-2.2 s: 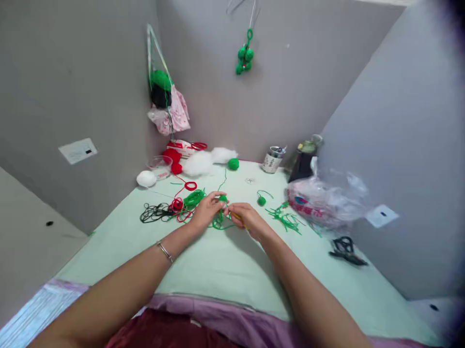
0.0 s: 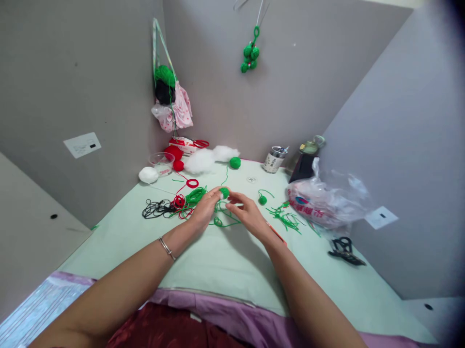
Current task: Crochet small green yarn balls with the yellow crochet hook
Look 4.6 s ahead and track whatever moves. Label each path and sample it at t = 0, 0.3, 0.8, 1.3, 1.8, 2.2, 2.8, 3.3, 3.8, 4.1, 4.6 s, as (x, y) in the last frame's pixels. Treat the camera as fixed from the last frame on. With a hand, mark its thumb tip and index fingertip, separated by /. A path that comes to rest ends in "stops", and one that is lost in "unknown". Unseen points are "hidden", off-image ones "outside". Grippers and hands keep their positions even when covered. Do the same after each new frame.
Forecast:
small green crocheted ball: (225, 192) (219, 189) (225, 194) (226, 197) (222, 199) (227, 197) (224, 200) (223, 200) (225, 201) (226, 199) (223, 202)
right hand: (225, 204)/(225, 196) (224, 200)/(224, 211) (227, 197)/(229, 205) (226, 199)/(232, 210) (223, 207)/(224, 213) (227, 200)/(232, 209) (225, 206)/(227, 213) (228, 209)/(227, 214) (229, 202)/(231, 209) (231, 200)/(231, 209) (223, 208)/(226, 213)

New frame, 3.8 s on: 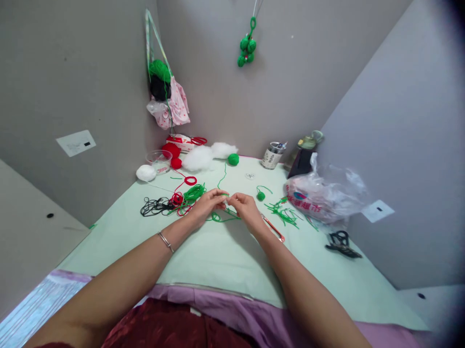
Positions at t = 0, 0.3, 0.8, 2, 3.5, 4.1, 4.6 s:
small green crocheted ball: (223, 198) (224, 196) (221, 199) (220, 192) (221, 194) (223, 194) (217, 187)
yellow crochet hook: (252, 214) (252, 214) (252, 214) hidden (245, 215) (240, 210) (235, 206)
left hand: (227, 194)/(229, 195) (230, 196)/(230, 192) (223, 192)/(223, 189) (223, 190)/(224, 188) (223, 197)/(227, 193) (221, 196)/(228, 196) (219, 190)/(222, 184)
right hand: (227, 198)/(230, 206) (229, 196)/(229, 205) (221, 204)/(224, 209) (239, 202)/(242, 197) (228, 199)/(224, 205) (220, 205)/(222, 210) (227, 195)/(224, 199)

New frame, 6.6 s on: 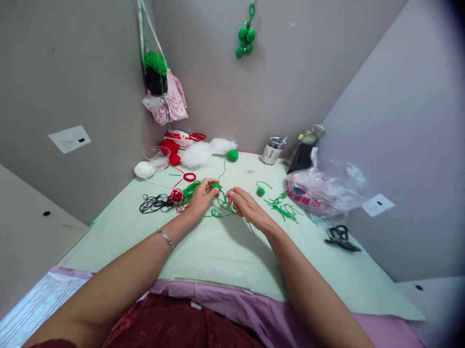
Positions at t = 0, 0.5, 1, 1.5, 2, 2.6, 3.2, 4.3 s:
yellow crochet hook: (245, 218) (244, 218) (239, 215) (242, 209) (240, 203) (238, 196) (241, 196) (232, 201)
left hand: (221, 187)/(220, 184) (222, 191)/(221, 186) (222, 193)/(222, 187) (224, 193)/(224, 190) (225, 189)/(224, 186) (224, 191)/(223, 187) (229, 196)/(229, 192) (225, 189)/(224, 184)
right hand: (231, 192)/(227, 200) (227, 193)/(223, 206) (225, 198)/(223, 207) (228, 195)/(227, 203) (219, 196)/(220, 205) (224, 193)/(228, 190) (228, 194)/(229, 199) (221, 202)/(222, 207)

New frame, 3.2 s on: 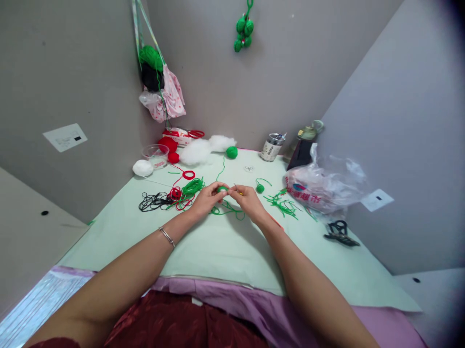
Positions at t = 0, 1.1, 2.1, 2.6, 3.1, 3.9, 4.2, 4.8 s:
small green crocheted ball: (222, 189) (218, 191) (221, 183) (219, 185) (221, 187) (222, 187) (214, 178) (220, 184)
yellow crochet hook: (240, 193) (232, 198) (239, 201) (238, 212) (243, 209) (243, 215) (243, 218) (244, 203)
left hand: (228, 193)/(229, 189) (224, 186)/(224, 182) (224, 185)/(225, 176) (223, 187)/(225, 181) (225, 190)/(227, 182) (222, 190)/(227, 186) (217, 182)/(216, 176) (226, 186)/(224, 181)
right hand: (227, 191)/(228, 196) (221, 199)/(221, 205) (230, 185)/(229, 193) (222, 195)/(219, 200) (226, 191)/(223, 199) (219, 195)/(223, 201) (217, 201)/(215, 209) (225, 188)/(225, 195)

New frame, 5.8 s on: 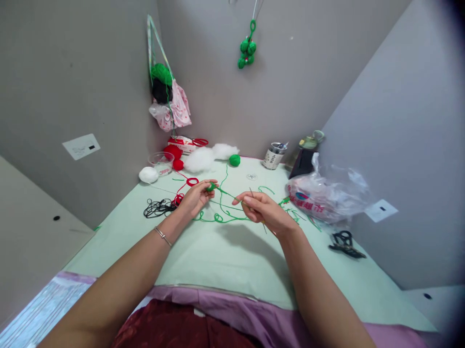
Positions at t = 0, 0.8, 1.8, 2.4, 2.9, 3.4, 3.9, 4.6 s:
small green crocheted ball: (211, 188) hidden hidden (226, 241) (238, 232) stops
yellow crochet hook: (258, 210) (285, 208) (276, 234) (292, 230) (292, 232) (288, 236) stops
right hand: (242, 196)/(234, 205) (284, 206)/(279, 216) (266, 223)/(257, 232) (288, 225)/(278, 221) (287, 226)/(271, 228) (283, 229)/(267, 231) stops

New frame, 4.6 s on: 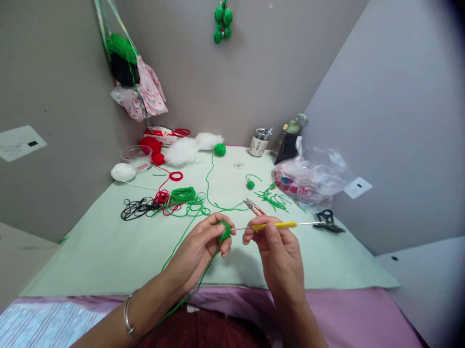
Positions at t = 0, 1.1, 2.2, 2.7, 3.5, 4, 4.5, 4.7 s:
small green crocheted ball: (225, 230) (234, 239) (242, 225) (234, 225) (231, 229) (233, 236) (233, 241) (232, 243)
yellow crochet hook: (274, 226) (259, 245) (271, 233) (263, 234) (269, 231) (269, 230) (275, 223) (277, 223)
left hand: (229, 224)/(234, 230) (236, 224)/(234, 233) (219, 223)/(217, 234) (237, 228)/(236, 202) (236, 238)/(227, 197) (237, 242)/(230, 195) (236, 248)/(242, 203) (234, 250)/(246, 215)
right hand: (267, 220)/(252, 224) (238, 234)/(231, 228) (249, 219)/(248, 216) (244, 218)/(242, 214) (255, 223)/(249, 217) (252, 223)/(247, 221) (263, 222)/(251, 228) (264, 223)/(252, 229)

